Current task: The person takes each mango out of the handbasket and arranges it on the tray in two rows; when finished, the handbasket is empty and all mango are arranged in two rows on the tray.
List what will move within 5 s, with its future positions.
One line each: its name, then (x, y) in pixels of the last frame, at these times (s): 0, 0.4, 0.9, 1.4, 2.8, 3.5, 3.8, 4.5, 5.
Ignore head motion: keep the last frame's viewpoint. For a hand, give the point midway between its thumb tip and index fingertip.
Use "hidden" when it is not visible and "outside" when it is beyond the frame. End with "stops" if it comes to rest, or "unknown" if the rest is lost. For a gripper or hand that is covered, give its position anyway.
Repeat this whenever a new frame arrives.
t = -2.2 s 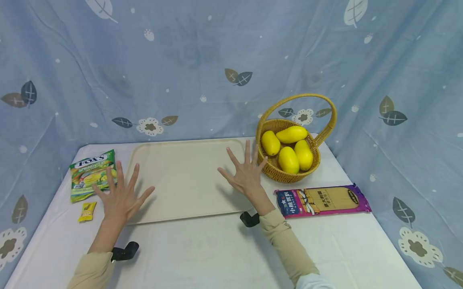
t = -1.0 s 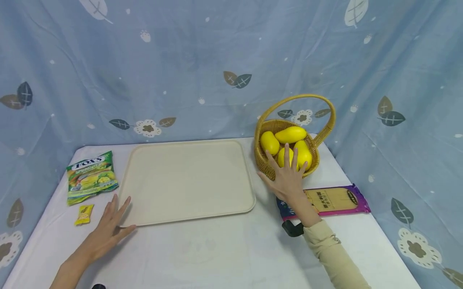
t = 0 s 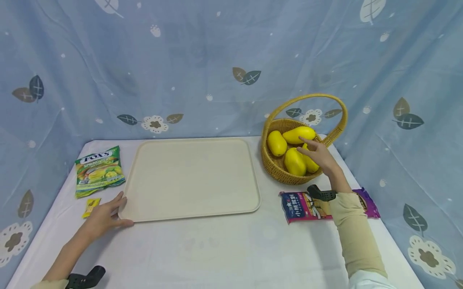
yellow mango: (277, 143) (277, 143) (277, 143) (274, 142) (280, 141) (287, 143) (287, 145) (287, 153) (285, 160)
right hand: (300, 142) (295, 137) (285, 137) (276, 138) (286, 136) (293, 137) (294, 138) (294, 145) (293, 152)

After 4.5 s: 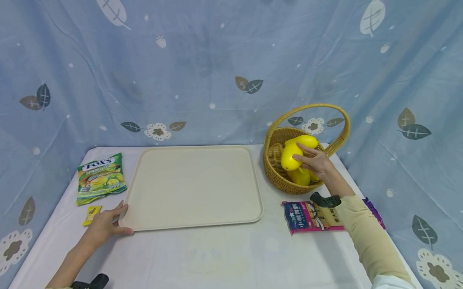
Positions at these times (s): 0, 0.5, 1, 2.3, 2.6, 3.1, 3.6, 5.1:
yellow mango: (291, 157) (290, 163) (278, 173) (248, 178) (234, 175) (217, 170) (198, 163) (176, 162)
right hand: (297, 149) (296, 156) (286, 166) (254, 173) (241, 171) (222, 166) (201, 159) (181, 157)

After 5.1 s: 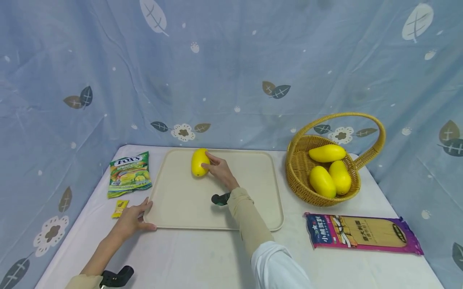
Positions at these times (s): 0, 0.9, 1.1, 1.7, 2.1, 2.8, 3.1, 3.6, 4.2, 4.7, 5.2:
right hand: (204, 159) (217, 157) (227, 161) (291, 178) (336, 177) (319, 159) (314, 150) (326, 167) (320, 168) (313, 183) (315, 179)

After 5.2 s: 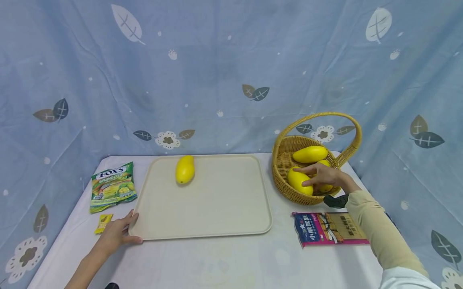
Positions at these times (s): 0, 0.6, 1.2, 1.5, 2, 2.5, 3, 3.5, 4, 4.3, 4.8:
yellow mango: (300, 181) (298, 175) (302, 176) (295, 180) (272, 184) (252, 182) (239, 179) (227, 169) (219, 166) stops
right hand: (300, 177) (303, 170) (311, 169) (304, 172) (281, 176) (261, 176) (246, 173) (233, 164) (223, 161) stops

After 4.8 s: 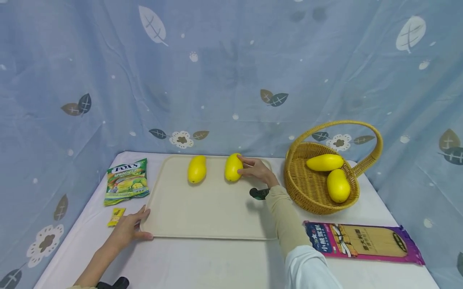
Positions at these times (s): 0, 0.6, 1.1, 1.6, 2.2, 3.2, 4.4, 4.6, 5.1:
yellow mango: (338, 185) (338, 185) (338, 185) (338, 185) (338, 185) (332, 182) (324, 180) stops
right hand: (239, 164) (239, 165) (239, 165) (248, 164) (335, 173) (333, 177) stops

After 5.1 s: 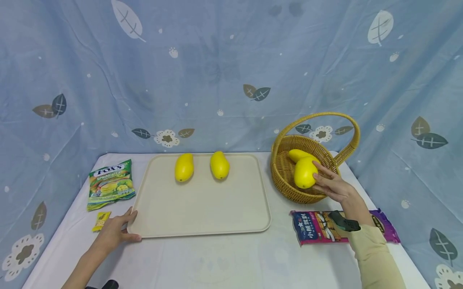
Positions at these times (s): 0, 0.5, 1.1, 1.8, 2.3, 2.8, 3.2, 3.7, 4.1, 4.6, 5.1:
yellow mango: (306, 173) (301, 177) (284, 185) (250, 197) (228, 199) (191, 203) (185, 202) stops
right hand: (316, 169) (313, 174) (295, 182) (259, 193) (235, 196) (195, 200) (190, 197) (192, 198) (218, 195) (307, 159) (319, 151)

